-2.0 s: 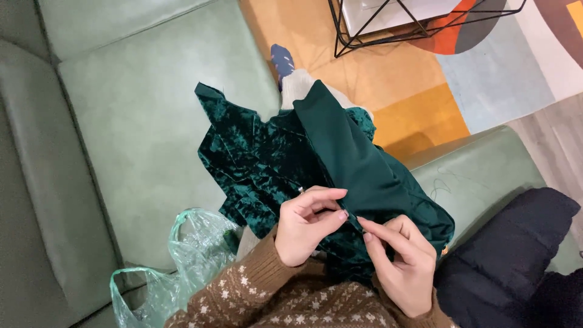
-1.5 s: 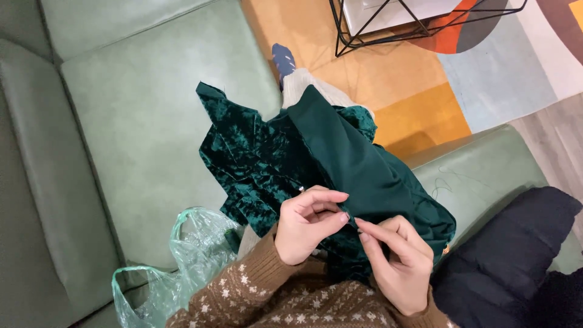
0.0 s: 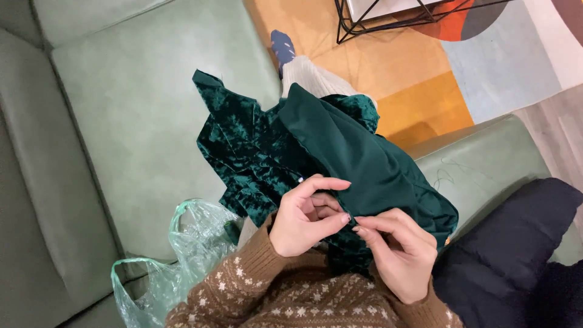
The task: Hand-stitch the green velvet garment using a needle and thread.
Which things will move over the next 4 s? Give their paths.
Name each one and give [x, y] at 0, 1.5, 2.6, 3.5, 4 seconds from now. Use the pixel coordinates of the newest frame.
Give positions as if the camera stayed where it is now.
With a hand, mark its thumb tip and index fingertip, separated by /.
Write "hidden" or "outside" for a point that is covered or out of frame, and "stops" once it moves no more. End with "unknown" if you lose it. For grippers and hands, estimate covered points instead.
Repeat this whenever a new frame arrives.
sewing needle with thread: [353, 223] [345, 220] stops
left hand: [348, 218]/[347, 186] [335, 209]/[335, 189] [332, 208]/[331, 189] [330, 207]/[328, 184] [331, 210]/[329, 190]
right hand: [359, 225]/[359, 221] [354, 223]/[351, 215] [348, 224]/[351, 216] [351, 228]/[345, 212] [356, 229]/[345, 218]

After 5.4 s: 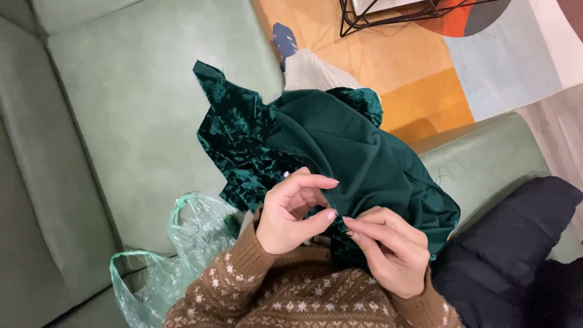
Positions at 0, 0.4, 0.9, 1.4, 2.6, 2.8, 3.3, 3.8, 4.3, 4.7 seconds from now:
sewing needle with thread: [343, 222] [343, 221] [347, 214] [342, 214] [345, 211] [352, 207] [356, 198] [452, 180] hidden hidden
left hand: [335, 212]/[335, 183] [337, 216]/[337, 185] [330, 200]/[330, 181] [330, 202]/[328, 186] [334, 205]/[340, 180] [347, 209]/[350, 181] [346, 199]/[360, 178] [344, 215]/[357, 194] [339, 213]/[352, 197] [337, 211]/[350, 193]
right hand: [352, 230]/[348, 219] [359, 223]/[350, 222] [359, 219]/[353, 209] [353, 222]/[347, 211] [356, 215]/[351, 209] [356, 206]/[356, 204] [363, 194]/[363, 191] [463, 169]/[466, 178] outside/[570, 164] outside

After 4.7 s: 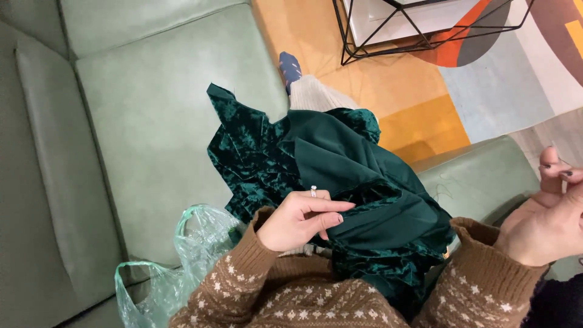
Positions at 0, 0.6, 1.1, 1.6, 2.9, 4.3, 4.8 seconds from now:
green velvet garment: [326, 178] [329, 172] [328, 152] [336, 181] [327, 161] stops
sewing needle with thread: hidden hidden hidden hidden [354, 194] [348, 204] [351, 202]
left hand: [338, 218]/[351, 202] [338, 191]/[353, 176] [370, 164]/[380, 183] [346, 151]/[330, 155] [338, 188]/[337, 169] [343, 201]/[339, 172] [340, 197]/[332, 170]
right hand: outside/[565, 181] [554, 209]/[531, 220] [443, 240]/[437, 238] [416, 222]/[414, 227] [363, 201]/[358, 188] [360, 206]/[355, 203] [358, 206]/[358, 197]

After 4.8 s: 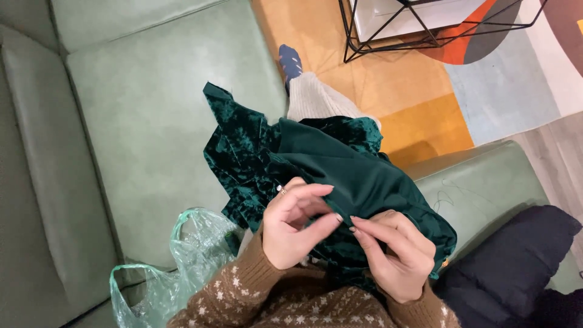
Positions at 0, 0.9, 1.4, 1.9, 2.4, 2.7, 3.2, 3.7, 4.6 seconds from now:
sewing needle with thread: [349, 223] [343, 224] [342, 227] [343, 227] [339, 224] [337, 225] [338, 230] [339, 234] [338, 236]
left hand: [338, 217]/[331, 189] [331, 213]/[327, 187] [333, 216]/[331, 192] [336, 221]/[326, 192] [327, 213]/[323, 193] [328, 215]/[322, 196] [331, 221]/[328, 193] [330, 227]/[322, 200] [324, 223]/[319, 200]
right hand: [356, 228]/[356, 218] [352, 226]/[350, 220] [348, 229]/[350, 223] [344, 229]/[351, 223] [347, 226]/[346, 221] [343, 229]/[345, 223] [345, 232]/[345, 228] [346, 235]/[348, 231] [344, 238]/[344, 232]

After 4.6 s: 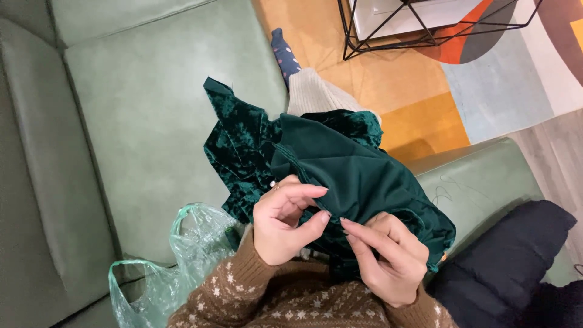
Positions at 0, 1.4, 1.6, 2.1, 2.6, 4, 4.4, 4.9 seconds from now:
sewing needle with thread: [342, 226] [339, 232] [340, 231] [342, 233] [351, 214] [456, 186] hidden hidden
left hand: [327, 213]/[323, 190] [330, 222]/[326, 198] [333, 223]/[328, 204] [337, 224]/[332, 198] [350, 213]/[346, 185] [370, 220]/[377, 190] [360, 235]/[372, 194] [364, 232]/[367, 204]
right hand: [348, 228]/[348, 221] [343, 231]/[348, 232] [343, 231]/[348, 232] [347, 230]/[353, 232] [355, 207]/[358, 212] [481, 175]/[480, 183] [556, 192]/[553, 194] outside/[577, 199]

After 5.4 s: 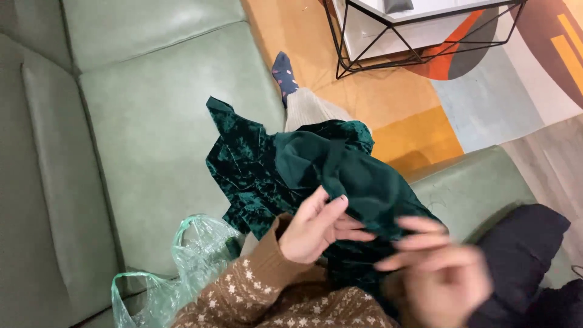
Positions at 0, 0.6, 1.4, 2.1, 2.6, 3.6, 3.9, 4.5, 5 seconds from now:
green velvet garment: [326, 185] [326, 187] [321, 182] [318, 183] [316, 184] stops
sewing needle with thread: hidden hidden [332, 213] [329, 222] [328, 225] [327, 223] [327, 228] [327, 235] [328, 228]
left hand: [343, 201]/[351, 198] [310, 184]/[283, 165] [318, 212]/[315, 190] [322, 219]/[319, 192] [322, 224]/[317, 194] [314, 219]/[309, 193] [317, 223]/[311, 194] [320, 229]/[317, 194] [313, 218]/[311, 203]
right hand: [415, 261]/[426, 269] [366, 232]/[362, 234] [341, 220]/[335, 208] [336, 226]/[333, 218] [335, 225]/[335, 224] [340, 223]/[335, 222] [335, 227]/[335, 225] [337, 232]/[335, 233] [336, 229]/[335, 226]

